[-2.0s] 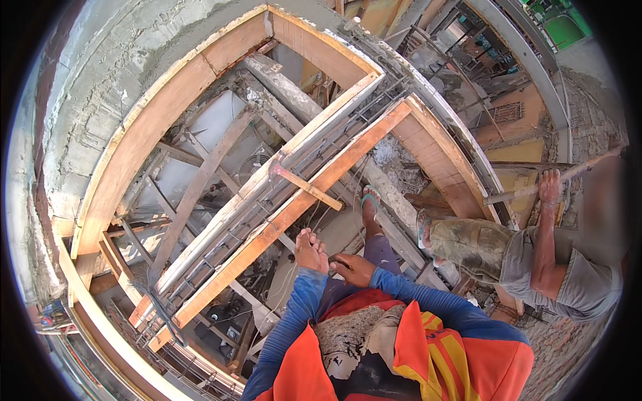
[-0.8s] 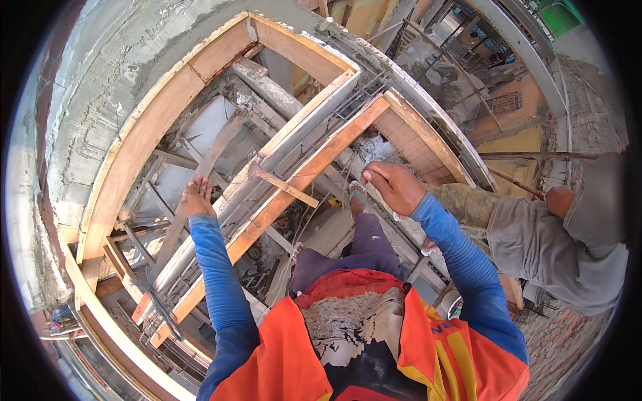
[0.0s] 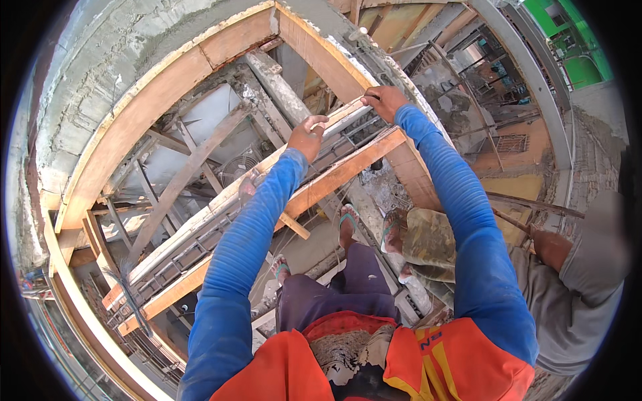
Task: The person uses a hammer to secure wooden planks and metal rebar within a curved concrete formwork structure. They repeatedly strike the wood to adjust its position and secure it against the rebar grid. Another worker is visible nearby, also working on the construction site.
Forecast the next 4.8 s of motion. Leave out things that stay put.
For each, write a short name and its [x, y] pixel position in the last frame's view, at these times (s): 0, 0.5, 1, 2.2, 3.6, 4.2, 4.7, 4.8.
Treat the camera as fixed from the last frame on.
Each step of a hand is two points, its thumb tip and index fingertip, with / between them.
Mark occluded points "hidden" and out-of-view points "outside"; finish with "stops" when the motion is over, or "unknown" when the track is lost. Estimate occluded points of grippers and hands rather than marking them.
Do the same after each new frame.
thin tie wire: [343, 111] [359, 102] [358, 103] [358, 96] [363, 104] [375, 107] [365, 103] [375, 110]
left hand: [322, 126]/[325, 123] [352, 109]/[350, 104] [359, 107]/[358, 101] [343, 93]/[341, 97] [365, 106]/[361, 100] [359, 104]/[355, 101] [379, 124]/[372, 118] [380, 125]/[375, 121]
right hand: [365, 101]/[365, 100] [369, 87]/[369, 86] [361, 94]/[359, 90] [373, 77]/[379, 76] [350, 93]/[357, 94] [385, 102]/[392, 106] [371, 96]/[369, 102] [377, 102]/[375, 107]

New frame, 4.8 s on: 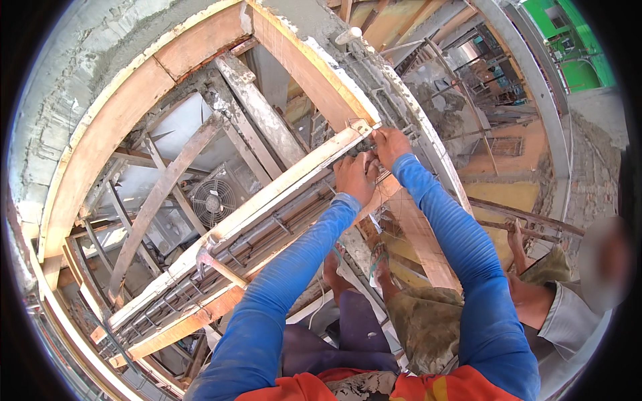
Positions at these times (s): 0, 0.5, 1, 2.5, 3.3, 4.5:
thin tie wire: [366, 138] [372, 134] [384, 135] [378, 151] hidden hidden
left hand: [373, 168]/[367, 161] [350, 132]/[356, 122] [354, 132]/[360, 126] [343, 272]/[343, 249] [210, 347]/[207, 341] [197, 342]/[198, 338]
right hand: [370, 133]/[368, 138] [391, 140]/[394, 147] [397, 139]/[402, 142] [385, 213]/[398, 199] [359, 344]/[357, 340] [316, 351]/[308, 346]

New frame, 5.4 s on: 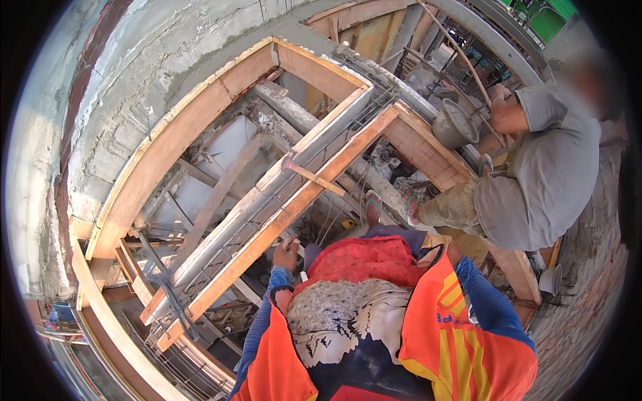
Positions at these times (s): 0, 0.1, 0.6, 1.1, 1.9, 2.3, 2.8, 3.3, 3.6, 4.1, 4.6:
claw hammer with wooden handle: [312, 176] [312, 176] [312, 176] [308, 175] [402, 160] [385, 190] [389, 175] [408, 125] [402, 125] [409, 135] [403, 129]
small steel nail: hidden [297, 238] [334, 209] [280, 261] [369, 129] [331, 179] [347, 156] [391, 117] [392, 116] [390, 117] hidden
left hand: [296, 241]/[296, 237] [301, 235]/[300, 230] [333, 214]/[333, 205] [278, 259]/[279, 260] [373, 131]/[371, 130] [338, 177]/[335, 176] [353, 153]/[352, 152] [390, 120]/[391, 117] [391, 121]/[393, 116] [389, 121]/[391, 117] [377, 140]/[371, 119]
right hand: [434, 241]/[426, 236] [439, 243]/[433, 237] [341, 201]/[342, 195] [314, 189]/[316, 174] [395, 167]/[394, 171] [383, 199]/[382, 203] [385, 185]/[385, 188] [404, 136]/[405, 138] [400, 137]/[404, 135] [399, 143]/[402, 142] [399, 142]/[403, 142]

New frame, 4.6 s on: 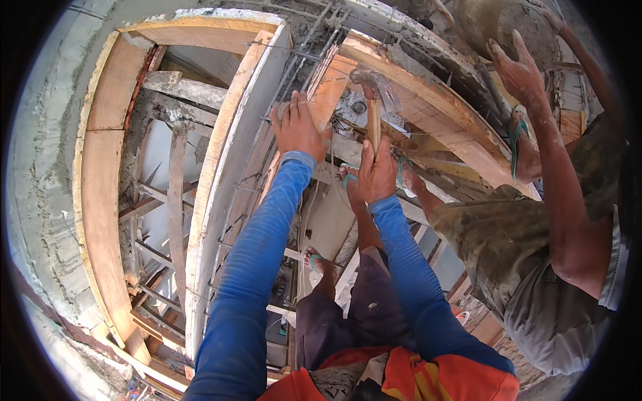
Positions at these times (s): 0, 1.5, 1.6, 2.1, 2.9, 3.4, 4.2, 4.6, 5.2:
claw hammer with wooden handle: [373, 116] [395, 125] [417, 138] [368, 129] [224, 275] [213, 275] stops
thin tie wire: hidden hidden hidden hidden hidden [307, 55] [312, 55] [313, 53] [348, 78]
left hand: [325, 129]/[300, 94] [328, 127]/[305, 95] [329, 126]/[305, 95] [335, 132]/[308, 101] [241, 291]/[224, 289] [331, 149]/[313, 126] [341, 117]/[328, 78] [346, 115]/[334, 70] [343, 111]/[327, 71]
right hand: [370, 148]/[379, 138] [379, 151]/[378, 145] [387, 155]/[382, 148] [372, 150]/[374, 151] [248, 274]/[236, 256] [346, 63]/[352, 56] [366, 92]/[370, 90] [369, 96]/[372, 87] [367, 84]/[381, 89]

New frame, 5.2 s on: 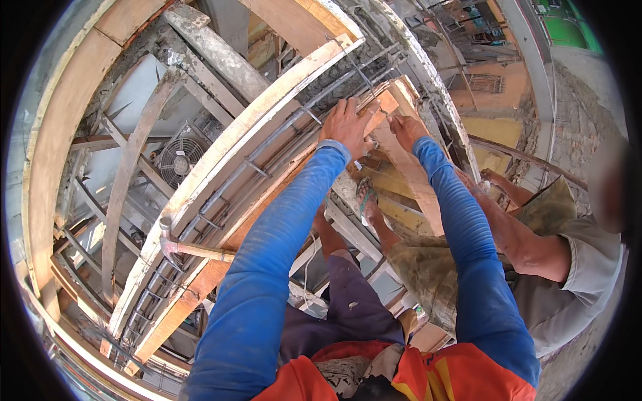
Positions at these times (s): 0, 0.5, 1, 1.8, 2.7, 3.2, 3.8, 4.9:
thin tie wire: [381, 110] [380, 110] [369, 96] [368, 91] [376, 97] [363, 76] [361, 72] [360, 70]
left hand: [366, 135]/[373, 98] [358, 119]/[353, 99] [375, 113]/[366, 106] [373, 118]/[370, 112] [377, 116]/[372, 114] [372, 121]/[368, 115] [372, 120]/[367, 113] [363, 172]/[363, 156]
right hand: [388, 121]/[394, 129] [391, 115]/[396, 124] [378, 96]/[381, 90] [371, 95]/[373, 82] [378, 85]/[388, 85] [359, 85]/[371, 78] [366, 89]/[374, 80] [365, 78]/[367, 74]

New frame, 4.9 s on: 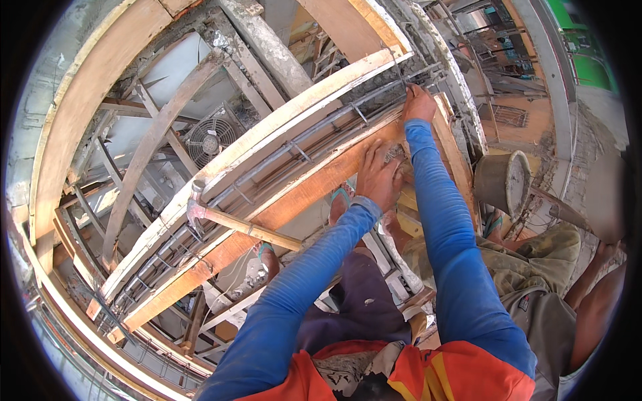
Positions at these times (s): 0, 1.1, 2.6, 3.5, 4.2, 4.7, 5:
claw hammer with wooden handle: [239, 226] [234, 223] [239, 317] [200, 327] [254, 350] [259, 338] [273, 357]
left hand: [397, 172]/[398, 157] [243, 222]/[221, 220] [250, 308]/[242, 307] [202, 312]/[207, 314] [125, 314]/[118, 317] stops
right hand: [407, 88]/[409, 85] [403, 78]/[408, 74] [409, 63]/[422, 60] [293, 172]/[296, 146] [242, 351]/[249, 339] [257, 350]/[268, 340] [267, 364]/[277, 353]

